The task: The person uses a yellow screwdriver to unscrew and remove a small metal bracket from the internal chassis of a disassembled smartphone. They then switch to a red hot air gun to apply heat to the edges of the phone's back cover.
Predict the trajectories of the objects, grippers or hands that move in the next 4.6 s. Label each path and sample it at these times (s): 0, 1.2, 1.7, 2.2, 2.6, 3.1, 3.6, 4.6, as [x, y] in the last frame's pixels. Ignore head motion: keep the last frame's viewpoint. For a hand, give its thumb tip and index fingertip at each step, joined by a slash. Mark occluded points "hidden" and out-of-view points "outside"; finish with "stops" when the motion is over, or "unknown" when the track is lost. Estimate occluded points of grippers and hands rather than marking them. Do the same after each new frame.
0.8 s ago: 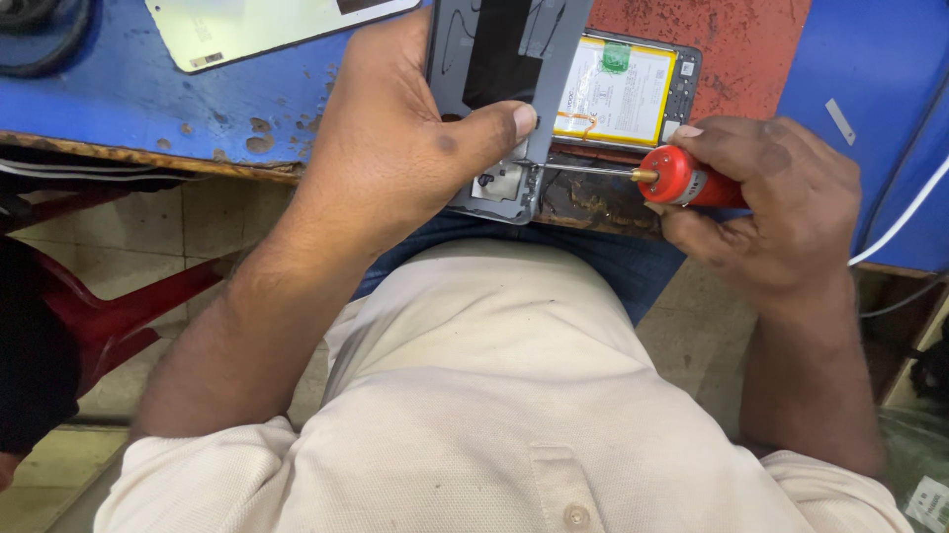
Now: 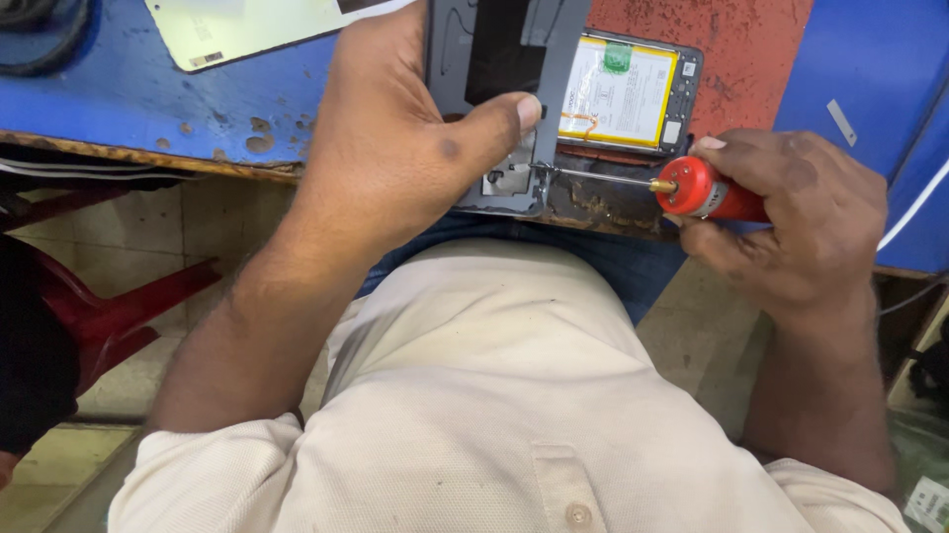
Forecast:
gray smartphone frame: [501, 81] [466, 32] [477, 35] [454, 29] [469, 31] [455, 28] [466, 31] [447, 27]
red rotary tool with thin metal shaft: [706, 191] [706, 166] [717, 165] [725, 185] [698, 170] [765, 180] [689, 171] [641, 201]
left hand: [525, 94]/[517, 34] outside/[484, 6] [432, 1]/[494, 22] outside/[479, 7] [415, 7]/[493, 33] outside/[486, 31] outside/[502, 23] [393, 6]/[447, 10]
right hand: [684, 188]/[717, 146] [680, 172]/[730, 135] [675, 172]/[738, 135] [675, 179]/[745, 149] [665, 174]/[717, 138] [697, 184]/[786, 143] [655, 178]/[709, 144] [613, 209]/[656, 162]

